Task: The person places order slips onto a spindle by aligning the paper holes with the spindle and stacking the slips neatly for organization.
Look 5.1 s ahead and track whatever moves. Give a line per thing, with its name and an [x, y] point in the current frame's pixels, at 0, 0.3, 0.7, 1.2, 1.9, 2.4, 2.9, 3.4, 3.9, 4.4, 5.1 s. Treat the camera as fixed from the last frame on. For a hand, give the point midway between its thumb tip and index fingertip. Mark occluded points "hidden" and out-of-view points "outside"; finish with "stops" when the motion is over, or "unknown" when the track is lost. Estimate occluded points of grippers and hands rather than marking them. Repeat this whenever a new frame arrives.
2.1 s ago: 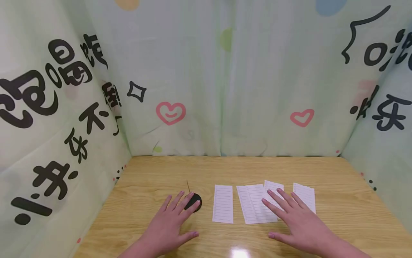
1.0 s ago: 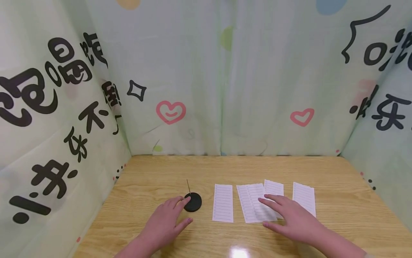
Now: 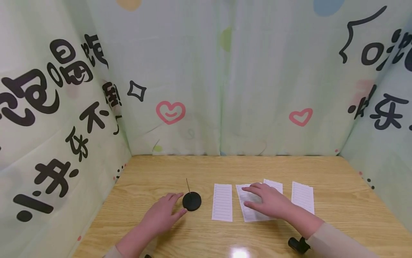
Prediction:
white lined order slip: [222, 202] [222, 202] [222, 202] [222, 202] [222, 202] [222, 202] [222, 199] [225, 196] [226, 193] [222, 194] [211, 195]
right hand: [248, 193] [244, 192] [236, 190] [233, 189] [232, 190] [229, 188] [231, 182] [234, 177] [235, 174] [231, 175] [219, 174]

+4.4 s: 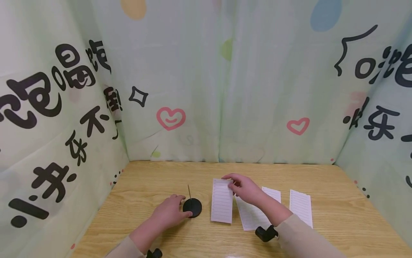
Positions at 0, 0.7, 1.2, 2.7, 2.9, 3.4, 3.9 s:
white lined order slip: [222, 201] [211, 201] [200, 202] [197, 203] [198, 203] [197, 206] [200, 217]
left hand: [195, 204] [192, 193] [194, 182] [196, 182] [194, 181] [194, 185] [196, 195]
right hand: [230, 181] [219, 180] [207, 179] [203, 179] [203, 180] [202, 183] [205, 194]

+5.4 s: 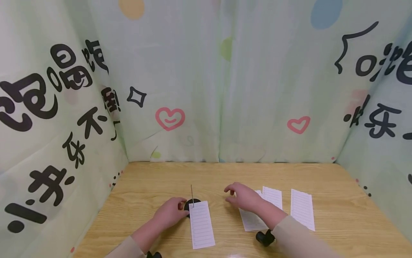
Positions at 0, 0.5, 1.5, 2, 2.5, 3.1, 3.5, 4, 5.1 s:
white lined order slip: [259, 220] [259, 220] [261, 212] [267, 217] [264, 211] [254, 209] [243, 212] [235, 216] [207, 214]
left hand: [195, 205] [196, 207] [196, 207] [196, 207] [196, 207] [197, 206] [196, 207] [195, 204] [194, 182]
right hand: [231, 195] [259, 195] [261, 196] [261, 193] [262, 188] [256, 183] [245, 180] [234, 179] [216, 176]

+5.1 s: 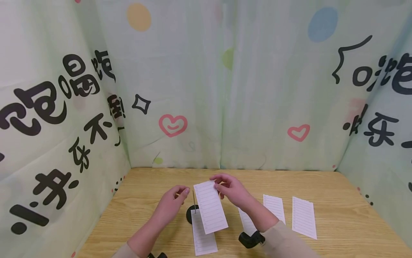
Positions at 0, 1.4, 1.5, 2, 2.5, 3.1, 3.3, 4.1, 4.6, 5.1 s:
white lined order slip: [210, 207] [200, 208] [200, 209] [200, 210] [202, 217] [204, 230] stops
left hand: [196, 187] [199, 189] [199, 189] [198, 189] [199, 196] [200, 206] [200, 208] [198, 206] [199, 211] [199, 211]
right hand: [217, 182] [209, 186] [209, 186] [210, 187] [211, 194] [211, 207] [212, 208] [220, 205] [250, 203] [256, 203]

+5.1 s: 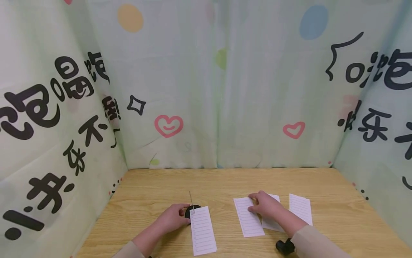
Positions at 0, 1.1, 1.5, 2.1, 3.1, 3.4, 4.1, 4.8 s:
white lined order slip: [248, 217] [244, 216] [241, 211] [235, 212] [209, 210] [200, 211] [195, 212] [196, 211]
left hand: [197, 211] [198, 211] [198, 211] [198, 211] [193, 197] [194, 190] [199, 188] [199, 188]
right hand: [253, 201] [252, 197] [251, 191] [243, 190] [225, 185] [220, 184] [212, 185] [210, 186]

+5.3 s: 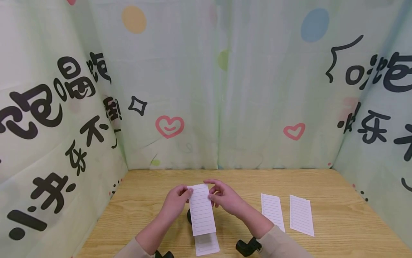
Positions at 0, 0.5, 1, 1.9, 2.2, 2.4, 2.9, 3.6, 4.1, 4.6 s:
white lined order slip: [202, 209] [203, 213] [204, 220] [205, 230] stops
left hand: [199, 189] [198, 193] [199, 200] [200, 210] [200, 211] [200, 209] [200, 210] [198, 209] [198, 211] [200, 212]
right hand: [211, 187] [212, 190] [212, 198] [213, 209] [213, 210] [213, 209] [213, 211] [223, 208] [243, 204] [270, 201]

